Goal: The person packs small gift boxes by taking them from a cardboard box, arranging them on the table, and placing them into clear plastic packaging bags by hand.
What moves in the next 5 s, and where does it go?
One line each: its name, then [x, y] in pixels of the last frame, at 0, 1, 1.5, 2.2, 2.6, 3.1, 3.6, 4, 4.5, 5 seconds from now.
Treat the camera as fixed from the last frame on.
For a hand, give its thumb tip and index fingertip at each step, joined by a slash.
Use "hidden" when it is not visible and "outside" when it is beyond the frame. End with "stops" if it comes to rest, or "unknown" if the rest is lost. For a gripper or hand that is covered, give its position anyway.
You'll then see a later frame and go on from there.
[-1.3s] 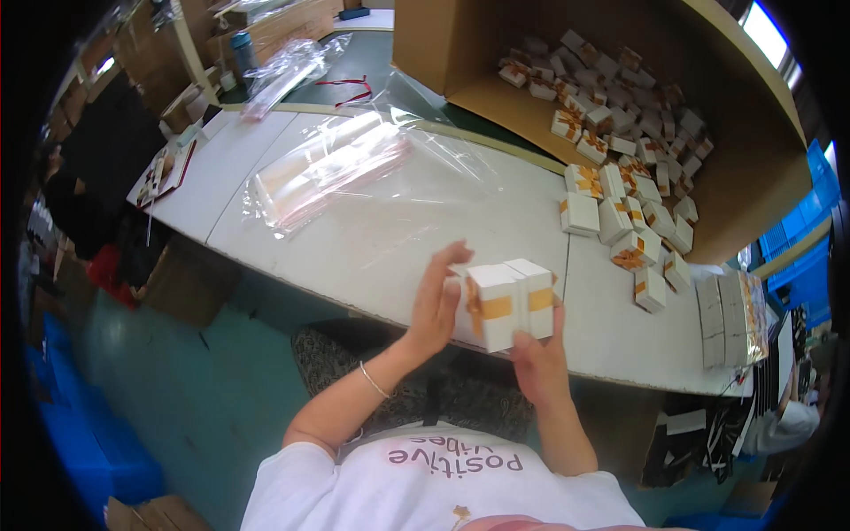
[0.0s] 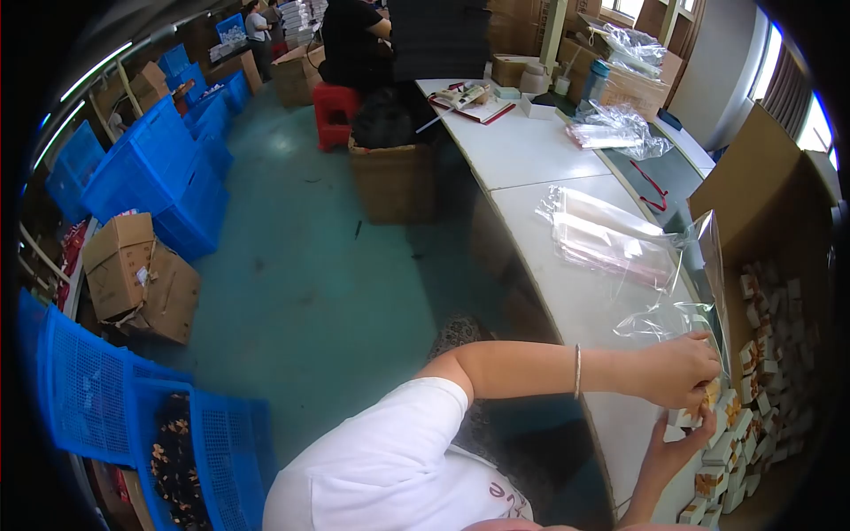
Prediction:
bunch of white gift boxes with gold ribbons: [693, 409] [664, 427] [641, 371] [636, 364] [628, 359] [646, 318] [668, 290] [661, 286] [665, 295] [667, 291]
clear plastic bag: [675, 312] [629, 362] [663, 386] [629, 394] [626, 387] [632, 368] [651, 336] [641, 334] [645, 347] [648, 348]
left hand: [697, 394]/[690, 388] [694, 430]/[690, 420] [696, 487]/[698, 481] [568, 403]/[591, 405] [571, 393]/[586, 394] [581, 415]/[590, 418] [604, 346]/[612, 347] [599, 337]/[613, 336] [685, 300]/[681, 283] [670, 302]/[675, 273]
right hand: [665, 418]/[704, 403] [656, 417]/[680, 396] [634, 376]/[661, 344] [619, 387]/[652, 357] [608, 385]/[647, 354] [633, 341]/[662, 315] [656, 307]/[684, 284] [654, 305]/[681, 284] [654, 305]/[667, 296] [649, 325]/[666, 305]

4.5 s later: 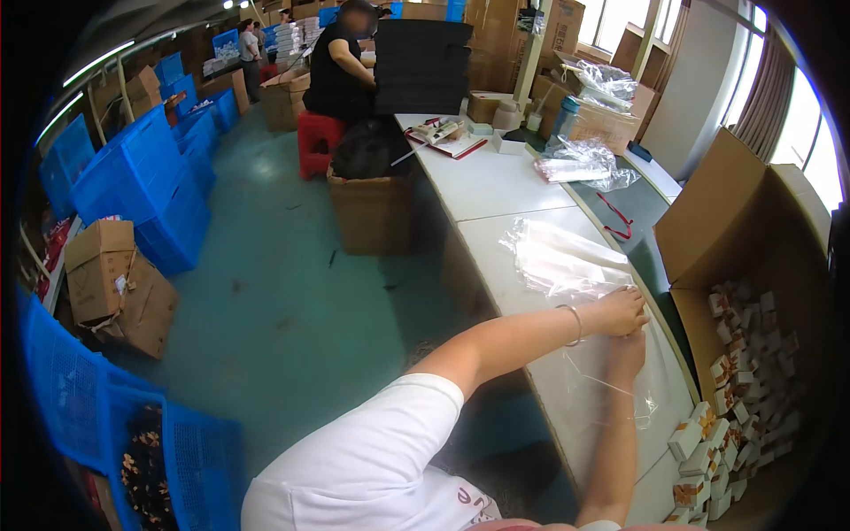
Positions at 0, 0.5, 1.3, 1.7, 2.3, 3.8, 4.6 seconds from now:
bunch of white gift boxes with gold ribbons: [627, 316] [628, 311] [633, 299] [636, 300] hidden [687, 309] [687, 309]
clear plastic bag: [607, 365] [611, 365] [621, 362] [625, 365] hidden [670, 346] [670, 346]
left hand: [646, 319]/[643, 303] [632, 321]/[636, 294] [631, 310]/[640, 286] [630, 308]/[645, 287] [722, 429]/[717, 409] [672, 480]/[675, 484] [646, 500]/[655, 515]
right hand: [616, 326]/[630, 317] [612, 345]/[629, 326] [560, 452]/[579, 424] [573, 451]/[594, 425] [595, 450]/[595, 440] stops

